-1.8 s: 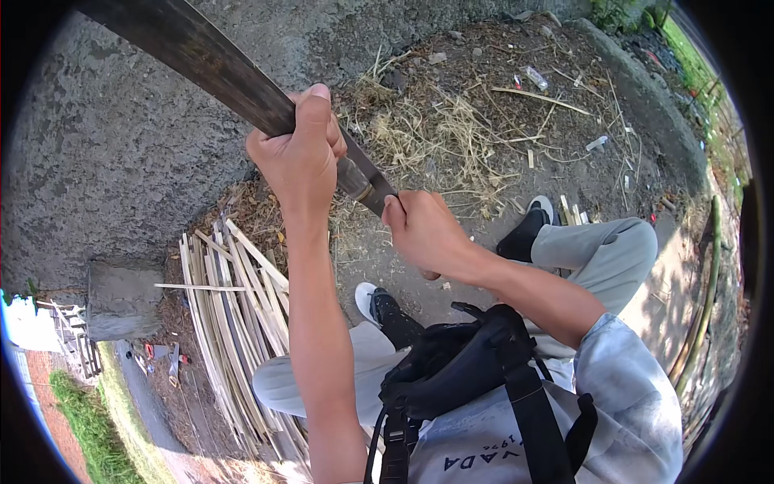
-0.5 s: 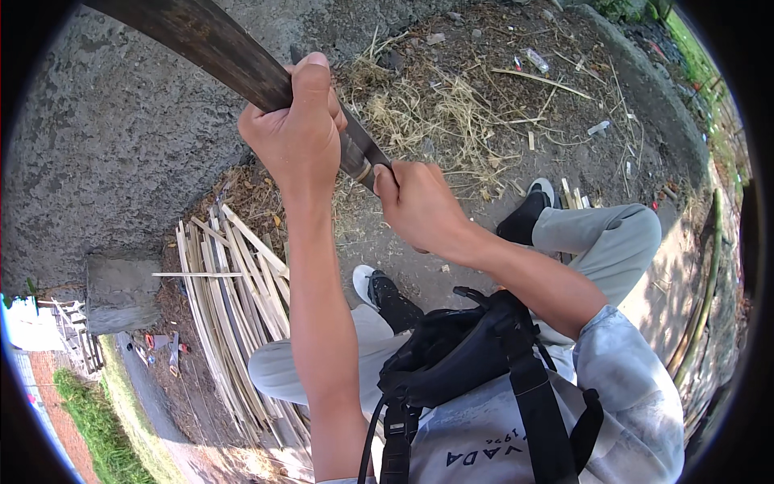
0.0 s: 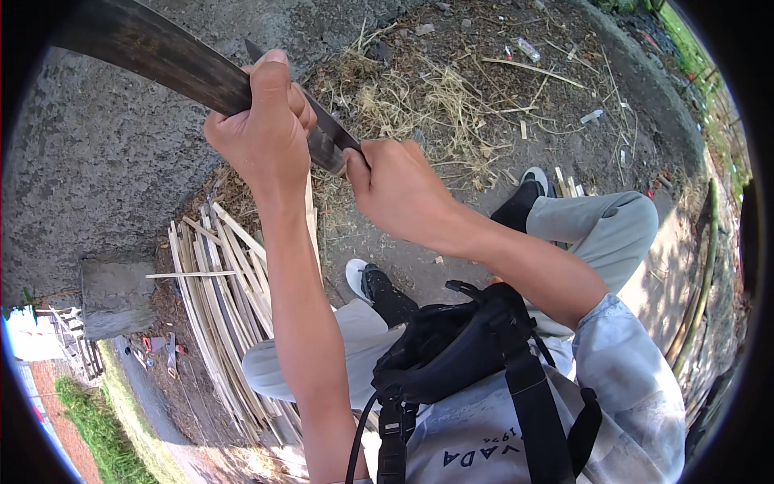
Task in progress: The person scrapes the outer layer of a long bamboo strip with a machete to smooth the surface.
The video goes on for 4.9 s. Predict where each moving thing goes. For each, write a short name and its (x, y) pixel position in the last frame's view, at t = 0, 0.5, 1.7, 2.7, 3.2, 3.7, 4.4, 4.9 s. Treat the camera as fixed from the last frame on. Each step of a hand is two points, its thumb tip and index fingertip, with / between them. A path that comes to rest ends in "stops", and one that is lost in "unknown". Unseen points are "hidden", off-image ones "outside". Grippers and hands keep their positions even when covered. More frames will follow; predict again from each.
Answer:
long bamboo strip with dark outer skin: (323, 149) (326, 145) (325, 146) (273, 179) (253, 196) (265, 186) (278, 177) (253, 210)
machete with wooden handle: (336, 131) (341, 132) (346, 138) (314, 169) (274, 176) (293, 162) (307, 165) (454, 199)
left hand: (276, 49)/(285, 74) (280, 44)/(289, 70) (270, 50)/(274, 93) (184, 125)/(200, 168) (168, 151)/(187, 190) (188, 145)/(200, 188) (200, 127)/(213, 176) (164, 184)/(183, 221)
right hand: (357, 155)/(371, 180) (369, 163)/(382, 185) (376, 168)/(394, 188) (347, 190)/(362, 202) (318, 203)/(332, 211) (331, 190)/(348, 204) (352, 201)/(367, 212) (464, 221)/(472, 223)

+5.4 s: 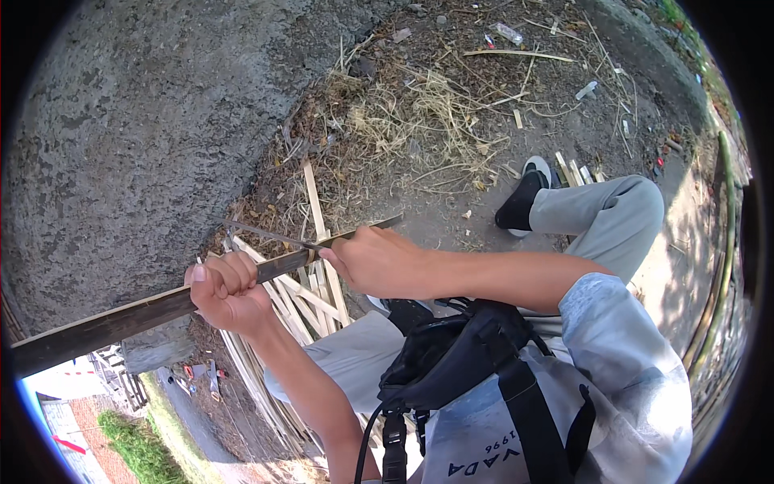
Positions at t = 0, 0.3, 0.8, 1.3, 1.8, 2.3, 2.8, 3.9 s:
long bamboo strip with dark outer skin: (273, 267) (261, 264) (270, 264) (265, 266) (270, 261) (271, 274) (271, 284) hidden
machete with wooden handle: (288, 240) (283, 238) (309, 224) (312, 227) (385, 226) (374, 240) (424, 209) (419, 224)
left hand: (195, 263)/(216, 294) (179, 256)/(205, 288) (187, 255)/(212, 287) (169, 264)/(197, 295) (170, 267)/(197, 300) (170, 292)/(194, 319) (176, 310)/(201, 332) unknown
right hand: (327, 252)/(353, 260) (313, 249)/(338, 254) (338, 242)/(362, 251) (355, 246)/(373, 253) (394, 237)/(405, 244) (405, 255)/(419, 260) (439, 229)/(451, 233) (439, 244)/(449, 245)

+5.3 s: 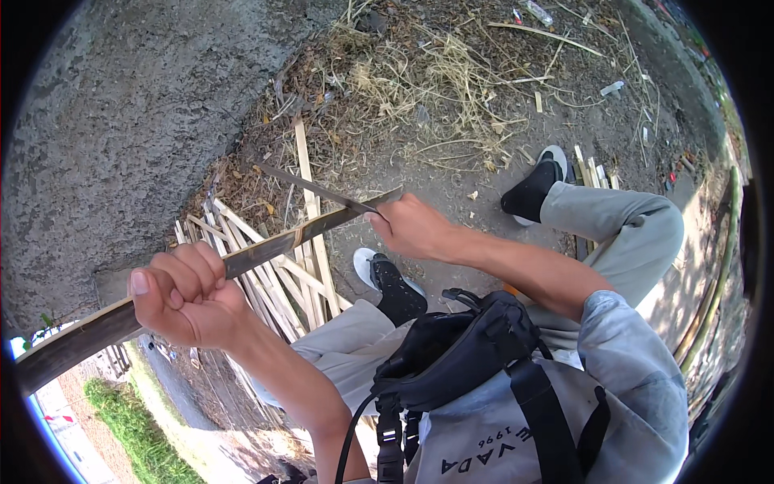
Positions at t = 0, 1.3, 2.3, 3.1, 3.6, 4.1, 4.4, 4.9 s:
long bamboo strip with dark outer skin: (256, 254) (251, 274) (250, 282) (260, 282) (249, 282) (254, 276) stops
machete with wooden handle: (335, 197) (339, 207) (318, 220) (350, 219) (382, 220) (424, 204) (420, 213) (431, 203)
left hand: (133, 272)/(173, 308) (133, 305)/(168, 335) (133, 323)/(167, 348) (140, 328)/(176, 350) (136, 332)/(165, 353) (134, 312)/(167, 337) (135, 316)/(166, 341) (136, 310)/(168, 335)
right hand: (373, 216)/(388, 222) (374, 215)/(389, 220) (358, 240)/(373, 241) (379, 234)/(387, 237) (398, 238)/(404, 238) (439, 222)/(446, 224) (440, 230)/(440, 231) (457, 226)/(459, 226)

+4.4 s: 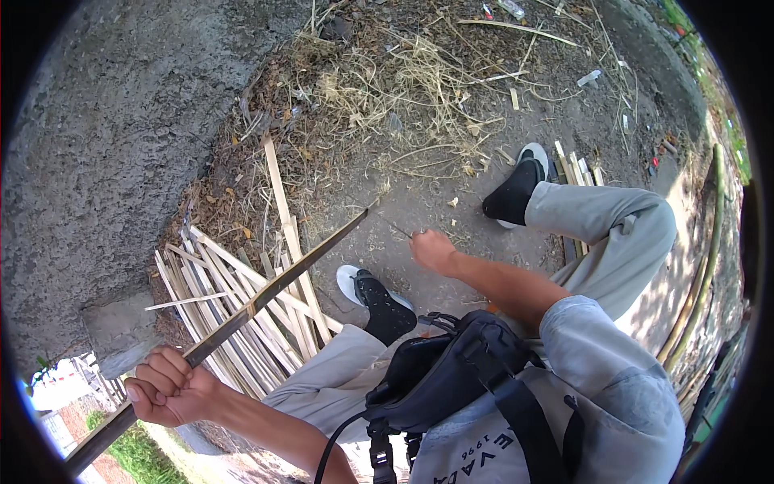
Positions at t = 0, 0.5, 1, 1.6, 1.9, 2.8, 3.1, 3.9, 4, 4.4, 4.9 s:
long bamboo strip with dark outer skin: (227, 328) (228, 325) (208, 327) (202, 341) (221, 403) (205, 416) (174, 377) (179, 279) (175, 274) (145, 263) (155, 244)
machete with wooden handle: (397, 227) (407, 216) (431, 203) (509, 143) (519, 136) (429, 133) (440, 142) (435, 153) (434, 151) (429, 159) (414, 171)
left hand: (127, 382)/(161, 400) (126, 375)/(161, 393) (127, 355)/(153, 373) (135, 372)/(155, 382) (171, 448)/(195, 450) (127, 446)/(154, 438) (106, 404)/(126, 367) (68, 342)/(79, 302) (68, 314)/(84, 283) (37, 270)/(45, 236) (41, 243)/(67, 251)
right hand: (419, 243)/(419, 243) (436, 237)/(439, 236) (451, 224)/(462, 224) (509, 164)/(514, 186) (513, 164)/(519, 184) (433, 155)/(441, 170) (439, 164)/(447, 180) (434, 176)/(448, 191) (434, 175)/(448, 189) (431, 183)/(449, 193) (444, 200)/(448, 191)

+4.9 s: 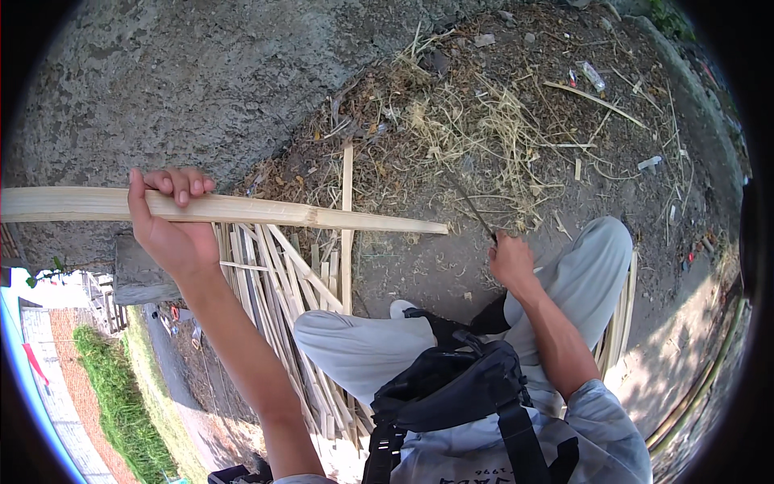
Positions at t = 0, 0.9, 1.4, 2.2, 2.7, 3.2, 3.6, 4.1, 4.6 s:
long bamboo strip with dark outer skin: (252, 211) (259, 214) (238, 224) (278, 201) (298, 199) (316, 203) (320, 227) (341, 238) (338, 223)
machete with wooden handle: (476, 214) (460, 227) (458, 222) (478, 206) (423, 180) (384, 176) (389, 162) (401, 193) (388, 182)
left hand: (134, 169)/(163, 186) (144, 165)/(163, 206) (129, 225)/(165, 205) (129, 173)/(180, 159) (152, 145)/(204, 128) (172, 123)/(231, 111) (178, 134)/(258, 114) (182, 136)/(273, 110) (172, 155)/(250, 128)
right hand: (494, 247)/(501, 239) (474, 253)/(479, 244) (470, 247)/(476, 242) (484, 230)/(485, 235) (464, 206)/(471, 225) (426, 215)/(427, 242) (425, 202)/(419, 230) (430, 215)/(425, 241) (425, 230)/(417, 245)

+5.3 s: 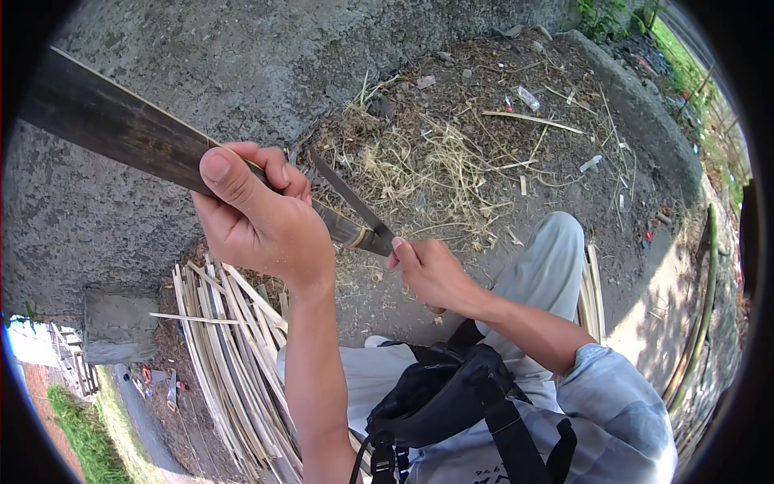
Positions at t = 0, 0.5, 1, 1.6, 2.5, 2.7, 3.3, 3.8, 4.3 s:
long bamboo strip with dark outer skin: (331, 223) (325, 227) (311, 232) (297, 241) (282, 257) (296, 261) (293, 255) (305, 272) (276, 292)
machete with wooden handle: (366, 214) (355, 212) (354, 185) (360, 226) (331, 233) (356, 231) (354, 236) (392, 262) (368, 286)
left hand: (202, 150)/(251, 151) (194, 153)/(246, 154) (186, 153)/(234, 154) (166, 179)/(217, 169) (145, 227)/(186, 212) (150, 234)/(196, 210) (119, 239)/(168, 207) (134, 292)/(165, 259) (114, 323)/(142, 290)
right hand: (396, 238)/(398, 262) (393, 240)/(398, 268) (389, 234)/(387, 261) (386, 257)/(393, 281) (363, 252)/(389, 280) (381, 261)/(401, 286) (378, 261)/(396, 284) (402, 275)/(410, 289) (385, 290)/(392, 298)

